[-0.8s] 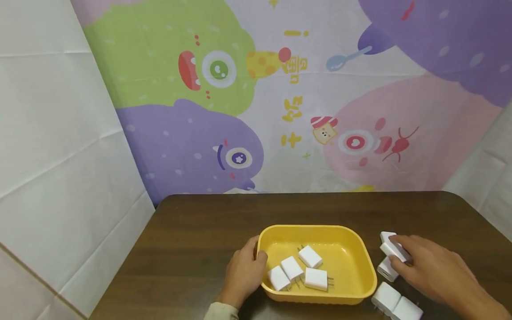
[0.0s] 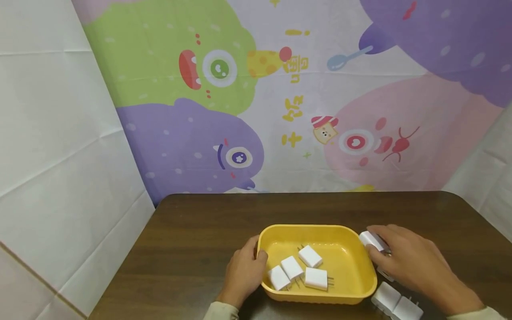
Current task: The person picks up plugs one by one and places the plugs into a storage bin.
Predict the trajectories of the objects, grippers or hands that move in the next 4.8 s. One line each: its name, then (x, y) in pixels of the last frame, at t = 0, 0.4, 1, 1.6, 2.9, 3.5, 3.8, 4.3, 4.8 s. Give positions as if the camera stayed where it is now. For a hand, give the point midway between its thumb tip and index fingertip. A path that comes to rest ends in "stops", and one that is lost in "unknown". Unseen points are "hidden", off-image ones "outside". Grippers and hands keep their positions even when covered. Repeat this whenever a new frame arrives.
white plug: (371, 242) (357, 241) (343, 249) (325, 262) (305, 287) stops
right hand: (358, 235) (345, 236) (332, 245) (316, 257) (301, 268) (309, 263) (315, 261) (324, 258) (333, 257)

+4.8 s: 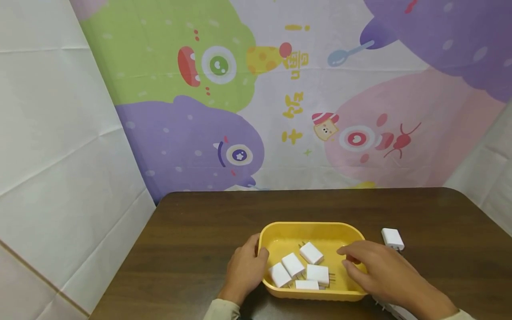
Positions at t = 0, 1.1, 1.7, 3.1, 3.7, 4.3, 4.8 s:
right hand: (334, 254) (355, 251) (370, 259) (392, 290) (387, 298) stops

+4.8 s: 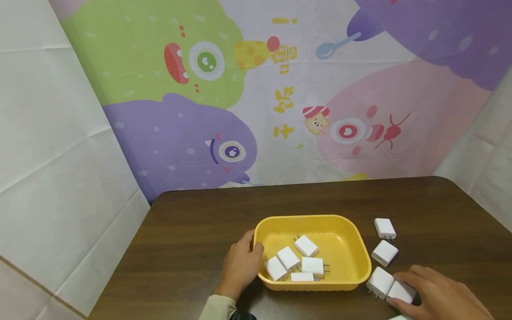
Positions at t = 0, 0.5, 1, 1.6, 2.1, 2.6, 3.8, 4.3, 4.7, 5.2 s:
white plug: (402, 293) (404, 291) (406, 291) (409, 289) (405, 277) (395, 267) (352, 244) (346, 244) (339, 245) (333, 244)
right hand: (380, 288) (382, 286) (384, 284) (388, 281) (389, 270) (383, 260) (342, 238) (337, 237) (332, 238) (325, 238)

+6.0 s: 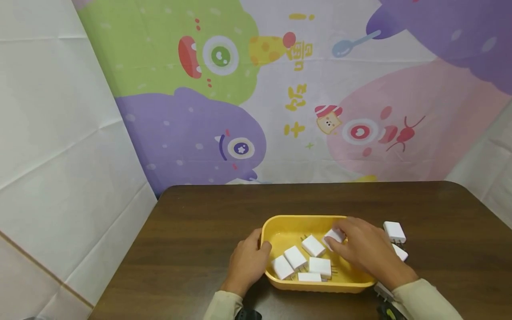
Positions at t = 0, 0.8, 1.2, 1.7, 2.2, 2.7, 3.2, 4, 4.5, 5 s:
right hand: (324, 233) (323, 226) (327, 225) (331, 226) (339, 227) (351, 231) (360, 239) (373, 250) (381, 258) (381, 267)

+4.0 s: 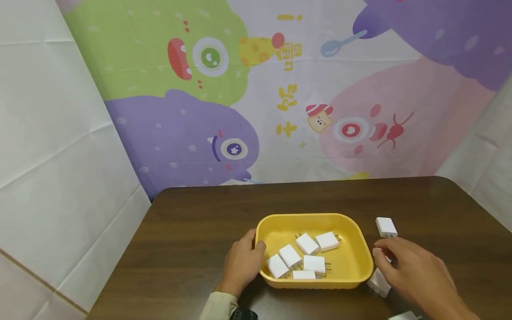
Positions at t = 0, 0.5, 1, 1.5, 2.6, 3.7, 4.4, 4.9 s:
white plug: (379, 283) (379, 283) (379, 283) (379, 283) (381, 279) (383, 278) (389, 269) (390, 260)
right hand: (366, 246) (373, 254) (374, 262) (375, 265) (367, 270) (369, 272) (377, 263) (379, 254)

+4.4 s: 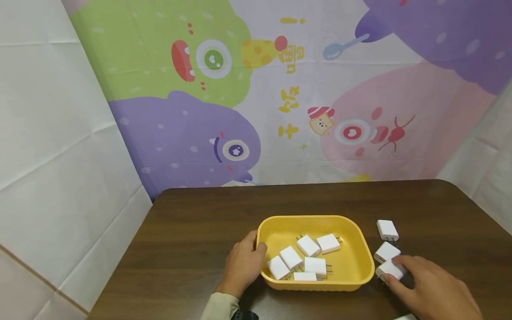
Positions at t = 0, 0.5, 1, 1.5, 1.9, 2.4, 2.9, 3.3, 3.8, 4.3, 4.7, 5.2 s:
white plug: (390, 271) (392, 262) (386, 250) (372, 242) (355, 236) (344, 234) (331, 233) (322, 232) (316, 231) (304, 232) (295, 233) (287, 231)
right hand: (378, 265) (380, 256) (376, 247) (362, 239) (345, 233) (337, 233) (324, 232) (315, 229) (309, 231) (297, 229) (288, 228) (281, 225)

